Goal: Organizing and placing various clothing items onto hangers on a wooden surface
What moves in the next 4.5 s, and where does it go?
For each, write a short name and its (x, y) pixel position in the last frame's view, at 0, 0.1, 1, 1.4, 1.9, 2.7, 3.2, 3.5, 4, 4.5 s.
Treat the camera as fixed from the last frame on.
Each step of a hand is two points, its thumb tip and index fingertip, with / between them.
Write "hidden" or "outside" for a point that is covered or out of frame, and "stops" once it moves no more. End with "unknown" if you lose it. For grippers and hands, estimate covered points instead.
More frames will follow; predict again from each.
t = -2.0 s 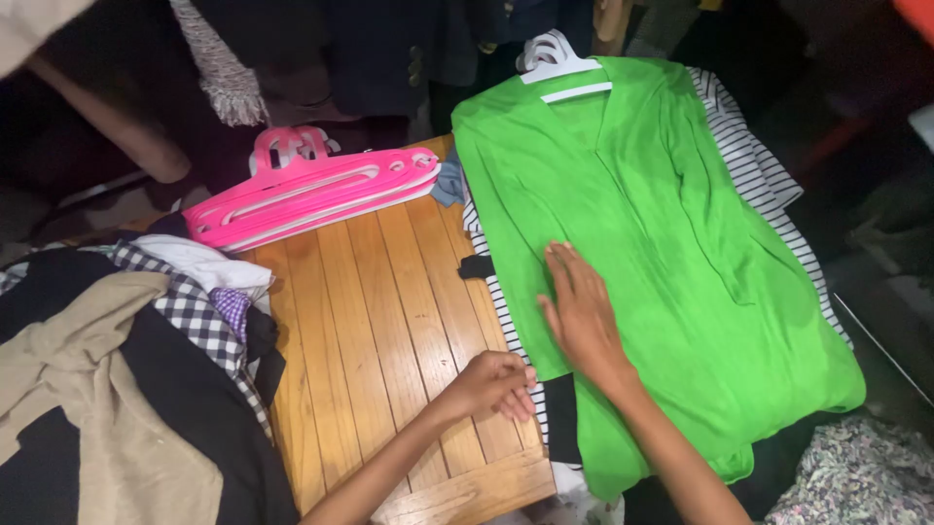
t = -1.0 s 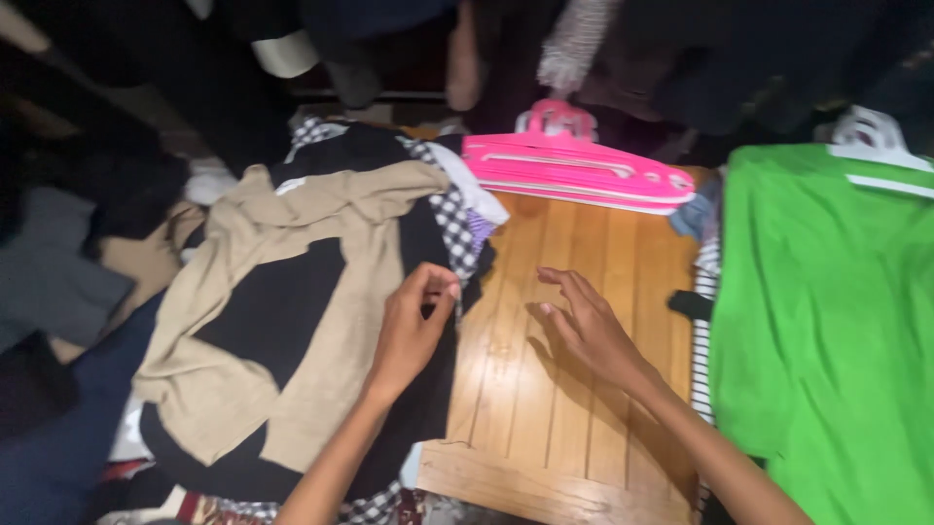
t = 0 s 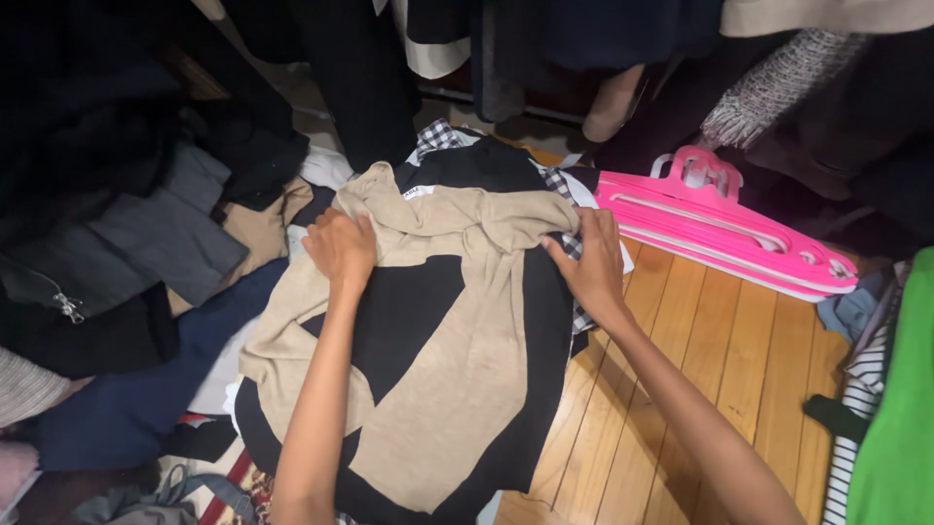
beige cropped cardigan: (450, 226) (450, 227) (537, 270) (651, 329) (804, 381) (757, 354) (732, 354) (750, 361) (745, 413) (741, 449)
left hand: (364, 213)/(340, 219) (354, 218)/(343, 222) (444, 242)/(423, 221) (601, 313)/(570, 266) (726, 366)/(754, 283) (687, 412)/(711, 385) (655, 379)/(663, 368) (696, 383)/(689, 384) (696, 425)/(686, 417) (717, 387)/(731, 379)
right hand: (545, 246)/(570, 215) (554, 233)/(568, 218) (667, 262)/(668, 237) (837, 331)/(820, 307) outside (815, 430)/(838, 406) (782, 445)/(790, 438) (796, 462)/(807, 435) (848, 465)/(847, 456) (828, 448)/(815, 438)

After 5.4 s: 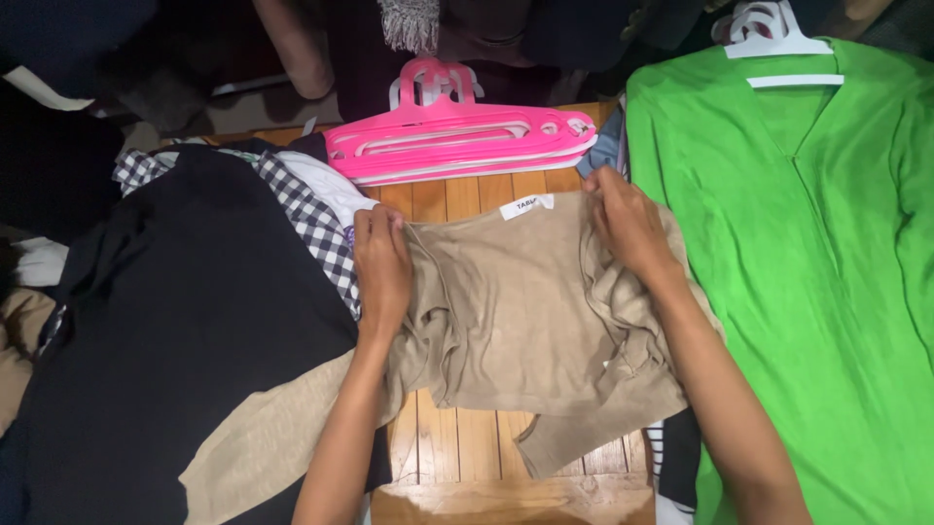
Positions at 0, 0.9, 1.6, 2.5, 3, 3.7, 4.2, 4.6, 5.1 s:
pink plastic hanger: (450, 121) (450, 121) (448, 122) (514, 146) (602, 213) (575, 215) (564, 215) (548, 204) (553, 199)
left hand: (396, 219)/(397, 221) (423, 249)/(439, 232) (435, 244)/(421, 238) (445, 238)/(434, 253) (437, 259)/(442, 250) (433, 253)/(444, 223) (428, 252)/(437, 206) (489, 259)/(515, 242) (429, 221)/(437, 201)
right hand: (594, 205)/(589, 191) (566, 191)/(569, 173) (478, 124)/(474, 107) (569, 154)/(561, 124) (643, 221)/(650, 199) (612, 227)/(618, 198) (603, 229)/(607, 199) (579, 217)/(590, 190) (581, 209)/(603, 181)

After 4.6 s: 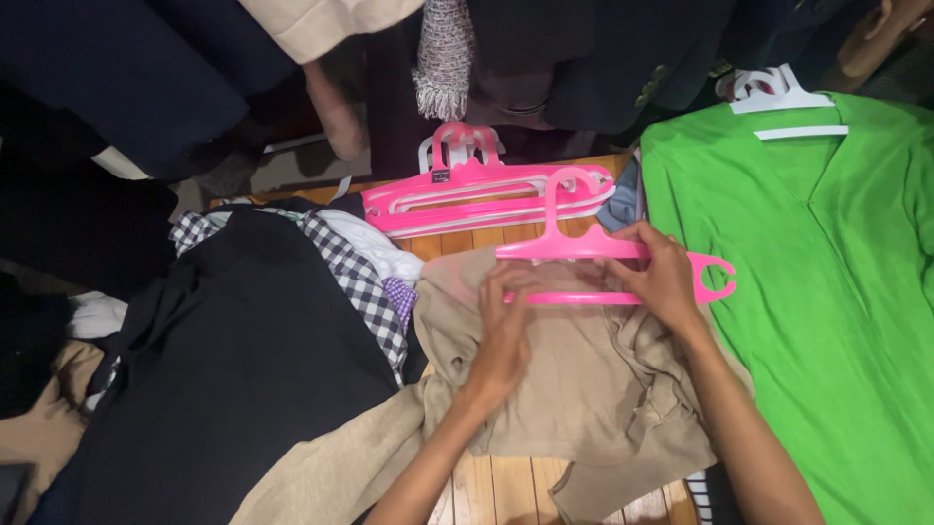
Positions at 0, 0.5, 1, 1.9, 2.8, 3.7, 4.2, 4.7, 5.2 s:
beige cropped cardigan: (569, 372) (562, 367) (561, 371) (561, 360) (564, 358) (570, 359) (547, 336) (522, 303) (512, 290)
pink plastic hanger: (572, 252) (577, 249) (574, 257) (529, 225) (539, 230) (556, 253) (519, 227) (481, 202) (476, 209)
left hand: (519, 308)/(545, 292) (463, 273)/(470, 255) (492, 286)/(481, 283) (452, 273)/(444, 281) (456, 275)/(442, 283) (464, 279)/(438, 279) (449, 266)/(423, 270) (425, 257)/(400, 271) (422, 258)/(399, 269)
right hand: (601, 264)/(611, 238) (604, 257)/(624, 230) (606, 265)/(621, 237) (612, 312)/(625, 305) (677, 251)/(671, 238) (728, 220)/(732, 221) (599, 288)/(589, 275) (648, 257)/(667, 236) (596, 293)/(594, 282)

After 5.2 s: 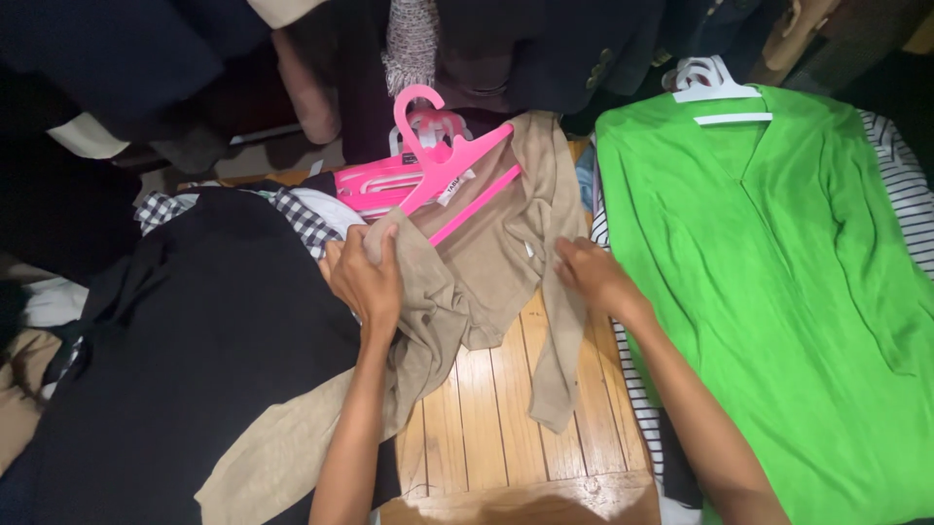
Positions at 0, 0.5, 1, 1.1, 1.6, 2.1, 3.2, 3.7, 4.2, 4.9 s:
beige cropped cardigan: (482, 262) (452, 293) (449, 296) (449, 294) (482, 285) (473, 274) (523, 267) (526, 243) (717, 272) (763, 195)
pink plastic hanger: (445, 178) (469, 200) (460, 204) (460, 201) (465, 193) (449, 190) (534, 227) (480, 156) (670, 194) (754, 120)
left hand: (395, 228)/(372, 239) (401, 241)/(382, 249) (394, 245)/(377, 251) (393, 244)/(374, 253) (400, 239)/(385, 247) (384, 238)/(363, 245) (423, 251)/(397, 242) (393, 238)/(359, 245) (561, 248)/(539, 235) (676, 147)/(665, 132)
right hand: (560, 267)/(558, 257) (435, 369)/(426, 327) (453, 378)/(451, 366) (468, 364)/(469, 358) (575, 286)/(575, 296) (502, 361)/(492, 281) (565, 269)/(581, 235) (594, 264)/(613, 250) (797, 277)/(811, 282) (874, 197)/(898, 177)

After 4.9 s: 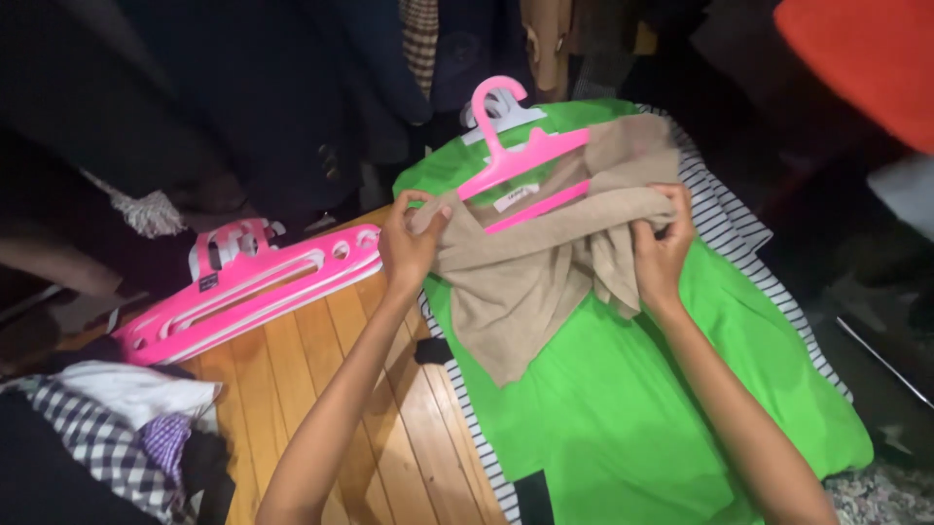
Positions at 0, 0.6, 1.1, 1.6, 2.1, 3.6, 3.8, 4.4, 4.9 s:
beige cropped cardigan: (540, 241) (531, 200) (532, 196) (532, 198) (525, 232) (534, 246) (537, 243) (529, 243) (529, 219)
pink plastic hanger: (514, 165) (503, 134) (502, 128) (509, 144) stops
left hand: (447, 213)/(431, 201) (442, 169)/(434, 163) (443, 164)/(423, 153) (546, 268)/(550, 250) (485, 317)/(531, 311) (526, 426)/(485, 450) (511, 402)/(477, 403) (595, 350)/(592, 316) (542, 272)/(538, 242)
right hand: (636, 217)/(646, 195) (600, 160)/(607, 137) (590, 160)/(620, 138) (615, 185)/(611, 157) (582, 349)/(559, 335) (808, 213)/(819, 190) (772, 263)/(771, 223) (699, 265)/(715, 242) (617, 224)/(637, 180)

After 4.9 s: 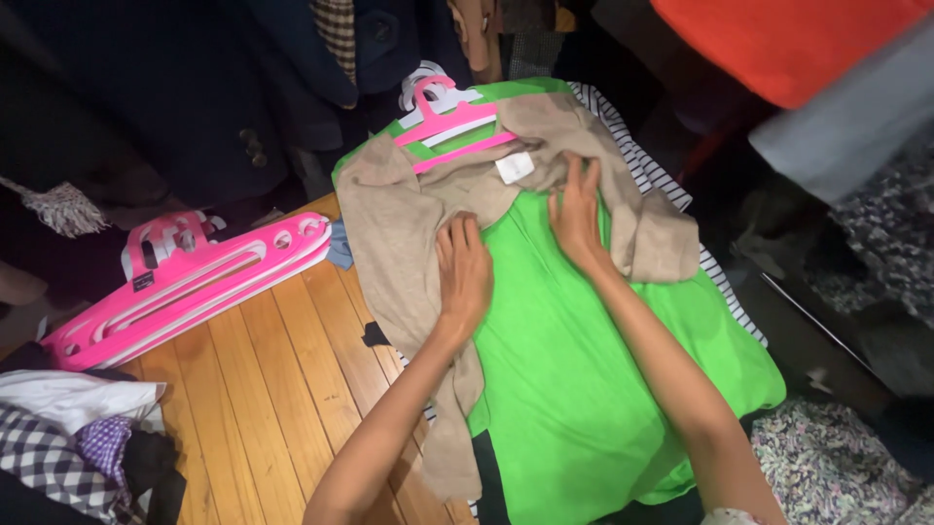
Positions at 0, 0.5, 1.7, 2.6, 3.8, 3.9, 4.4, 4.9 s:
beige cropped cardigan: (467, 197) (485, 199) (487, 217) (494, 226) (481, 229) (478, 234) (494, 230) (494, 230)
left hand: (483, 248)/(475, 218) (483, 258)/(489, 247) (494, 277)/(495, 273) (558, 343)/(559, 324) (456, 457)/(437, 407) (467, 452)/(458, 409) (550, 470)/(554, 447) (426, 263)/(424, 246)
right hand: (553, 198)/(567, 153) (620, 157)/(614, 161) (560, 234)/(558, 221) (709, 233)/(718, 225) (582, 293)/(580, 298) (582, 292)/(578, 297) (591, 287)/(587, 290) (575, 188)/(586, 153)

